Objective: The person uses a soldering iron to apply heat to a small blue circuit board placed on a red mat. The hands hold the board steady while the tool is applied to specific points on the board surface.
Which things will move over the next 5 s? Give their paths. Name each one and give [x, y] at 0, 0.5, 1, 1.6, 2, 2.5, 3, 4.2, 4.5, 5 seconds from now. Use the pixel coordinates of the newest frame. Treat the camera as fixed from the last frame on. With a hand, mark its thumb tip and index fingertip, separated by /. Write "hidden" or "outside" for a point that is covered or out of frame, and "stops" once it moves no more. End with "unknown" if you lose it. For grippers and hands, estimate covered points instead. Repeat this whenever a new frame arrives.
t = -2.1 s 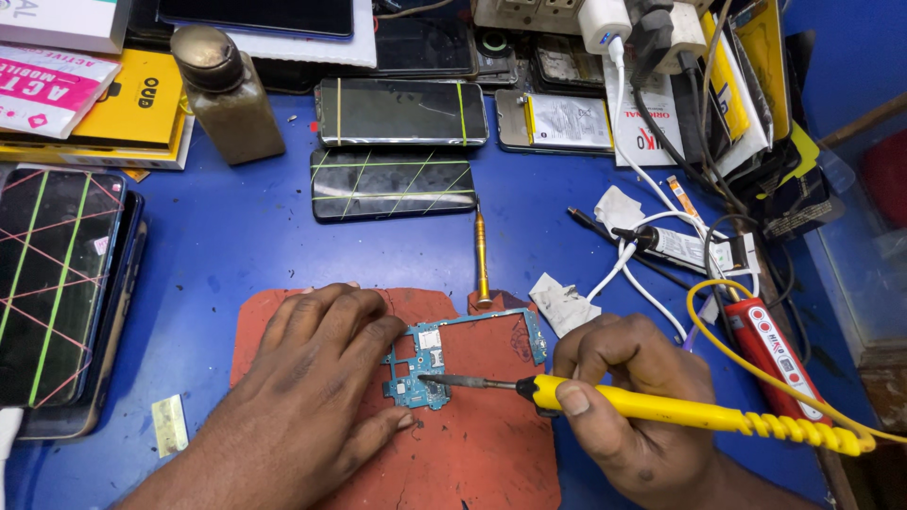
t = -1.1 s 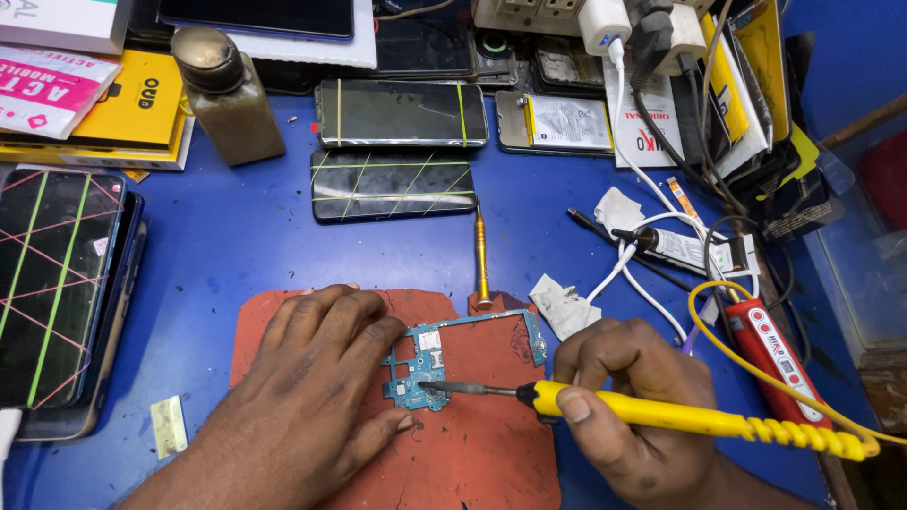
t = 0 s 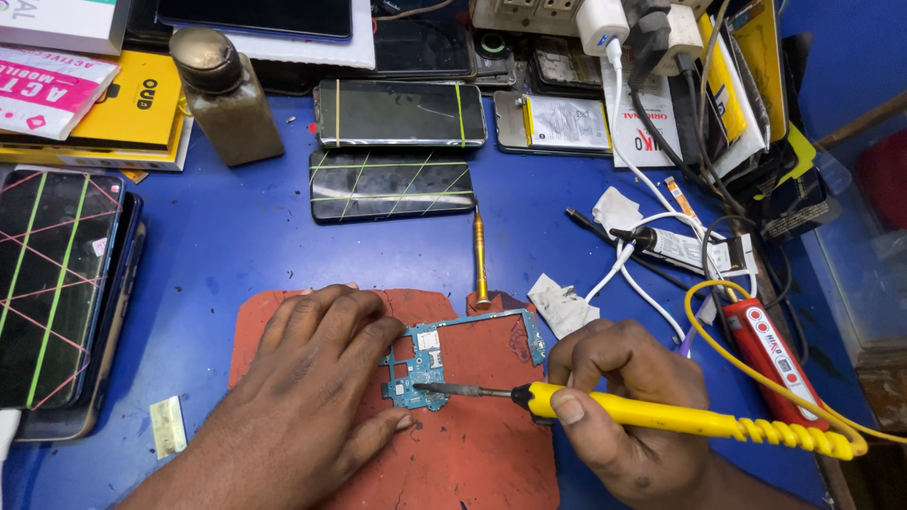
yellow soldering iron: [646, 414] [651, 413] [655, 415] [661, 417] [658, 417] [676, 394] [681, 403] [672, 406] stops
small blue circuit board: [427, 366] [427, 366] [427, 366] [431, 366] [433, 389] [454, 402] stops
left hand: [405, 426]/[393, 331] [405, 428]/[396, 330] [399, 425]/[400, 332] [399, 427]/[404, 337] [379, 428]/[418, 348] [386, 396]/[457, 330] [391, 419]/[464, 337] [402, 418]/[433, 374] stops
right hand: [563, 390]/[583, 385] [568, 390]/[587, 383] [570, 392]/[592, 385] [579, 396]/[597, 387] [576, 401]/[595, 392] [615, 388]/[622, 372] [623, 399]/[633, 384] [592, 398]/[609, 389] stops

